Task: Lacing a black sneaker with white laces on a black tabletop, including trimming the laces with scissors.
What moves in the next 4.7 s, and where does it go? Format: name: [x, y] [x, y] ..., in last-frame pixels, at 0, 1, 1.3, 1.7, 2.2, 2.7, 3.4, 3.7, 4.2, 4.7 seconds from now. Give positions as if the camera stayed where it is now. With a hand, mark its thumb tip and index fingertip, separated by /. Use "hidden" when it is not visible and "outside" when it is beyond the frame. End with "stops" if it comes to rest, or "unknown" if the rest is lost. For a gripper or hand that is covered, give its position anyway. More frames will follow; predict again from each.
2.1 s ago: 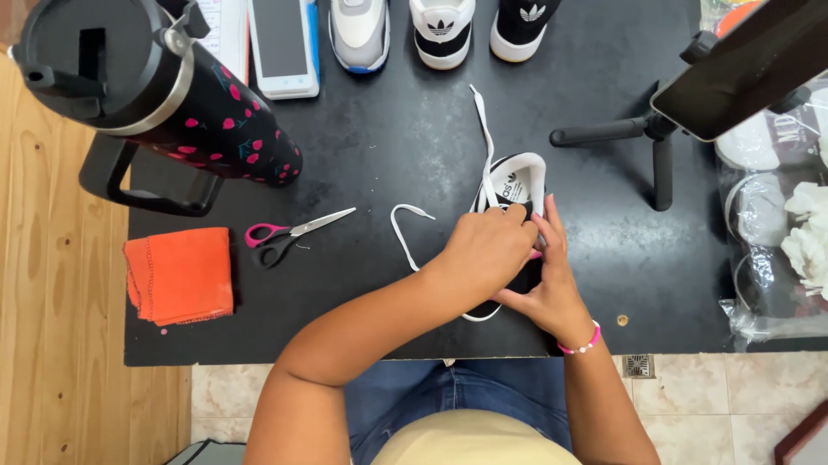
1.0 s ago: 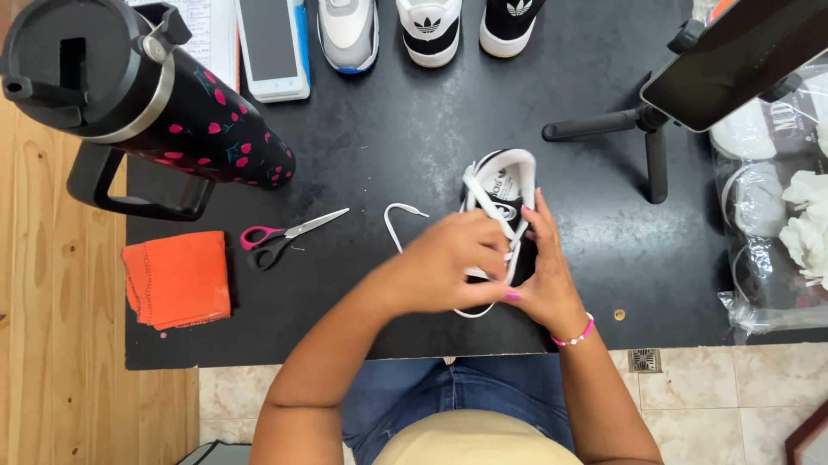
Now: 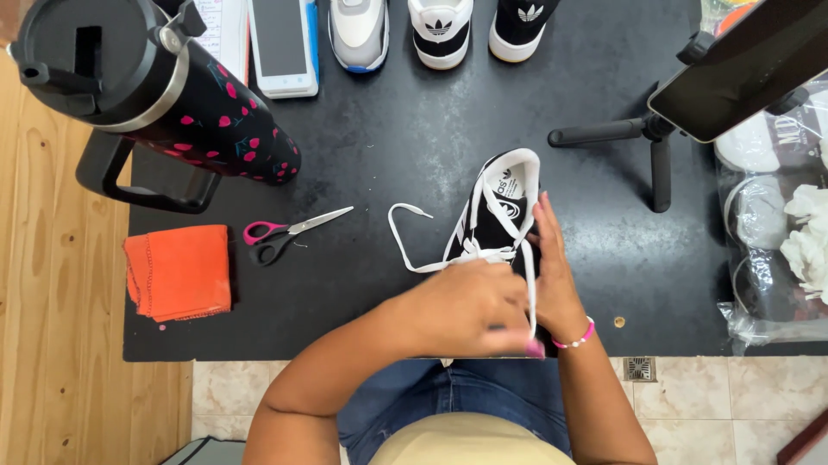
white shoelace: [494, 254] [514, 263] [512, 262] [509, 262] [495, 260] [488, 258] [503, 210] [507, 205] [493, 222] [490, 228]
left hand: [539, 346]/[516, 334] [536, 222]/[515, 228] [523, 258]/[529, 233] [519, 252]/[530, 224] [464, 233]/[460, 213] [455, 283]/[451, 295] [355, 324]/[436, 286] [452, 275]/[457, 270] [469, 251]/[472, 240] [472, 234]/[471, 234]
right hand: [485, 292]/[536, 208] [596, 297]/[600, 307] [593, 264]/[585, 243] [525, 250]/[533, 264] [590, 276]/[582, 286] [508, 292]/[517, 295] [549, 149]/[532, 108] [543, 119]/[540, 85] [510, 230]/[524, 175] [469, 282]/[494, 214]

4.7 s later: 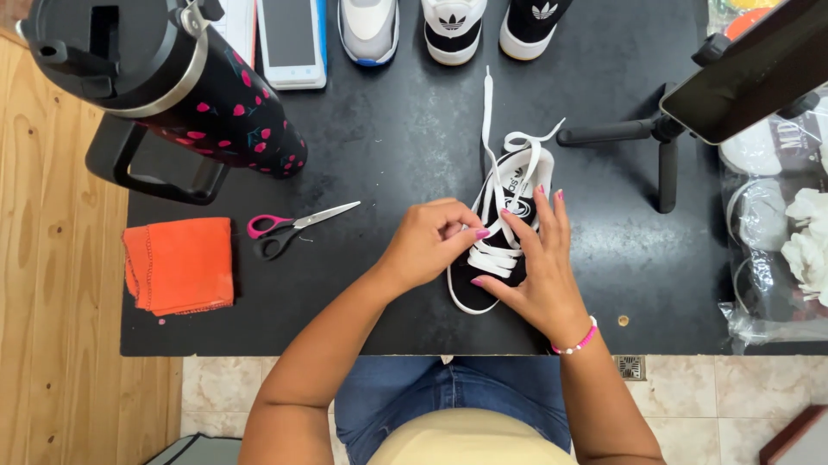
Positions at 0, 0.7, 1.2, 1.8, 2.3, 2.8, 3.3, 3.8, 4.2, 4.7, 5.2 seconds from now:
white shoelace: [499, 226] [495, 225] [493, 227] [489, 231] [476, 235] [475, 249] [483, 245] [478, 251] [472, 257] [498, 242] [492, 238]
left hand: [481, 232]/[479, 232] [484, 248]/[475, 249] [478, 259]/[465, 256] [469, 243]/[459, 251] [456, 226]/[451, 248] [451, 314]/[439, 320] [471, 244]/[461, 258] [467, 235]/[443, 235] [417, 248]/[393, 265] [495, 261]/[497, 250] [521, 257]/[511, 247]
right hand: [476, 279]/[503, 212] [463, 274]/[478, 208] [474, 268]/[478, 208] [463, 274]/[478, 206] [466, 273]/[479, 207] [463, 274]/[482, 205] [467, 272]/[480, 206] [462, 273]/[480, 204] [464, 274]/[483, 204] [500, 297]/[550, 208] [476, 280]/[532, 208]

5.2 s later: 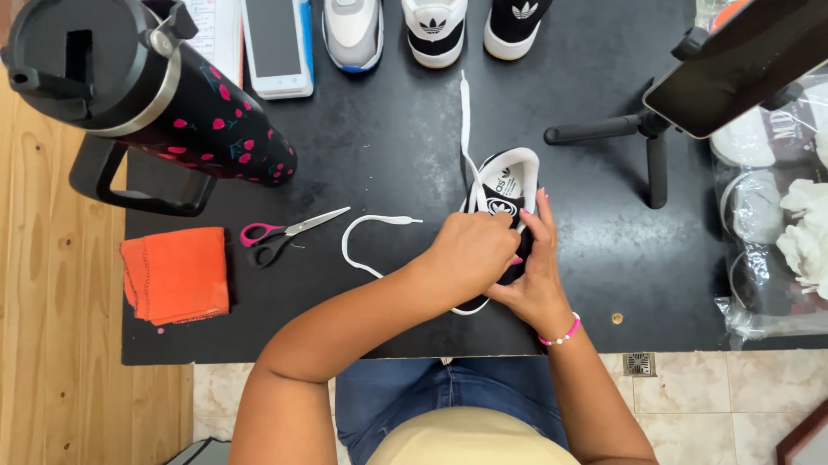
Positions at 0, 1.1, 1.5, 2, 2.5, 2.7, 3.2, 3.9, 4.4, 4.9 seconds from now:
white shoelace: [481, 239] [492, 250] [493, 266] [494, 277] [487, 273] [486, 276] [484, 285] [477, 269] [498, 215] [502, 196]
left hand: [512, 257]/[501, 247] [513, 339]/[494, 325] [500, 269]/[515, 229] [499, 269]/[520, 228] [504, 279]/[526, 222] [505, 278]/[527, 222] [500, 283]/[523, 215] [450, 329]/[434, 336] [460, 464]/[477, 418] [444, 343]/[447, 330]
right hand: [466, 282]/[520, 208] [470, 275]/[520, 209] [510, 266]/[522, 248] [545, 280]/[542, 278] [515, 261]/[522, 263] [516, 256]/[532, 276] [558, 300]/[565, 274] [523, 343]/[512, 351] [555, 186]/[546, 130] [537, 93]/[534, 96]

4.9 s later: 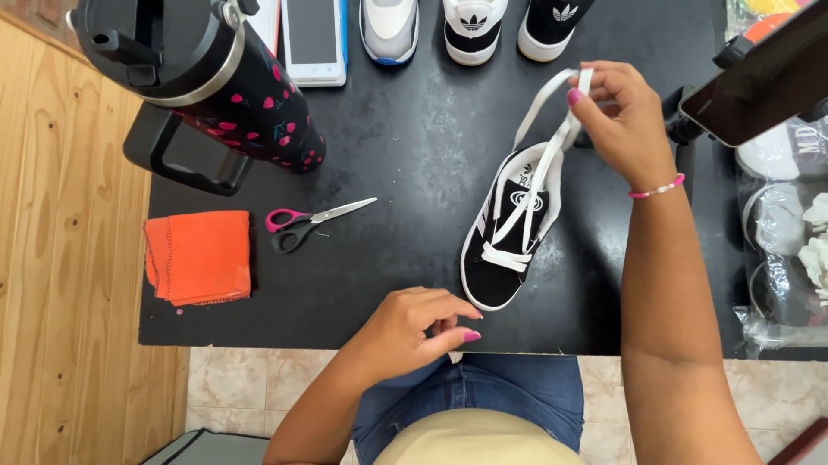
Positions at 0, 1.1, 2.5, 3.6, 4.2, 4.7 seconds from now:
white shoelace: [533, 194] [534, 217] stops
left hand: [474, 333]/[477, 321] [480, 296]/[484, 293] [541, 301]/[541, 280] [540, 303]/[539, 285] [497, 270]/[502, 264] [504, 244]/[464, 263]
right hand: [576, 94]/[571, 97] [587, 207]/[595, 153] [545, 288]/[547, 248] [544, 289]/[546, 251] [584, 252]/[606, 229] [481, 288]/[511, 208]

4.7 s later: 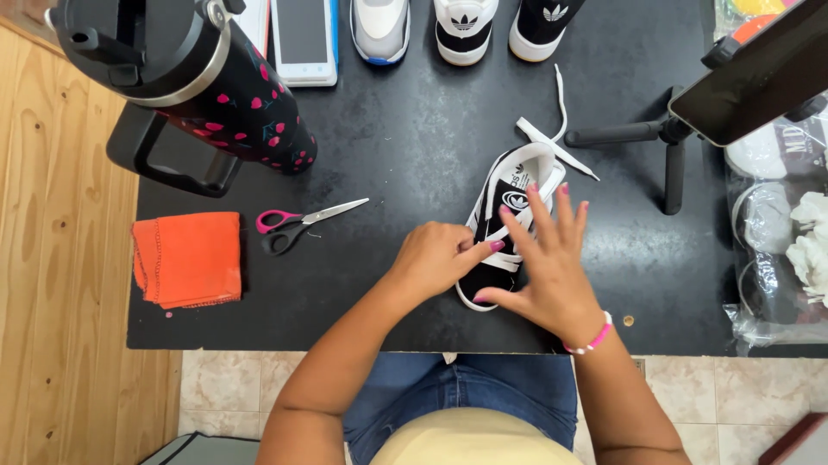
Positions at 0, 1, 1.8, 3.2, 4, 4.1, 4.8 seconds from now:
black sneaker with white stripes: [506, 226] [505, 225] [509, 209] [510, 207] [510, 209] [509, 209] [502, 204]
white shoelace: [521, 217] [505, 229] [497, 238] [486, 242] [507, 222] stops
left hand: [495, 243]/[455, 262] [487, 240]/[465, 263] [490, 228]/[464, 253] [392, 246]/[374, 220] [518, 248]/[510, 246] [521, 244]/[513, 243] [517, 243]/[514, 237]
right hand: [472, 287]/[501, 207] [461, 290]/[480, 207] [461, 272]/[482, 189] [500, 281]/[543, 180] [494, 261]/[540, 188] [489, 262]/[534, 190] [484, 262]/[528, 192]

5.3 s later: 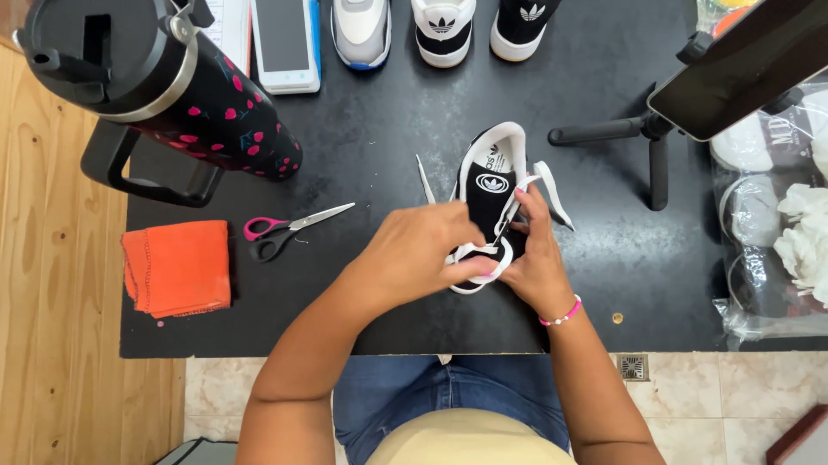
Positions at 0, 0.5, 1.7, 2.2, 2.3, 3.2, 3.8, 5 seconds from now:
black sneaker with white stripes: [486, 207] [484, 205] [485, 206] [483, 204] [481, 204] [483, 202] [475, 203] [475, 222]
white shoelace: [492, 243] [484, 231] [499, 262] [505, 243] [505, 243] [480, 244] [455, 246] [455, 246]
pink and black scissors: [291, 226] [291, 226] [291, 226] [291, 226] [291, 226] [291, 226] [291, 226] [328, 236]
left hand: [489, 269]/[474, 248] [511, 241]/[504, 245] [513, 212]/[498, 209] [516, 203]/[487, 215] [514, 201]/[487, 212] [457, 199]/[453, 203] [330, 235]/[330, 230] [314, 264]/[298, 254]
right hand: [467, 263]/[517, 190] [482, 251]/[527, 188] [538, 252]/[542, 274] [626, 285]/[635, 267] [587, 261]/[590, 239] [553, 287]/[554, 290] [465, 189]/[450, 174] [453, 172]/[459, 175]

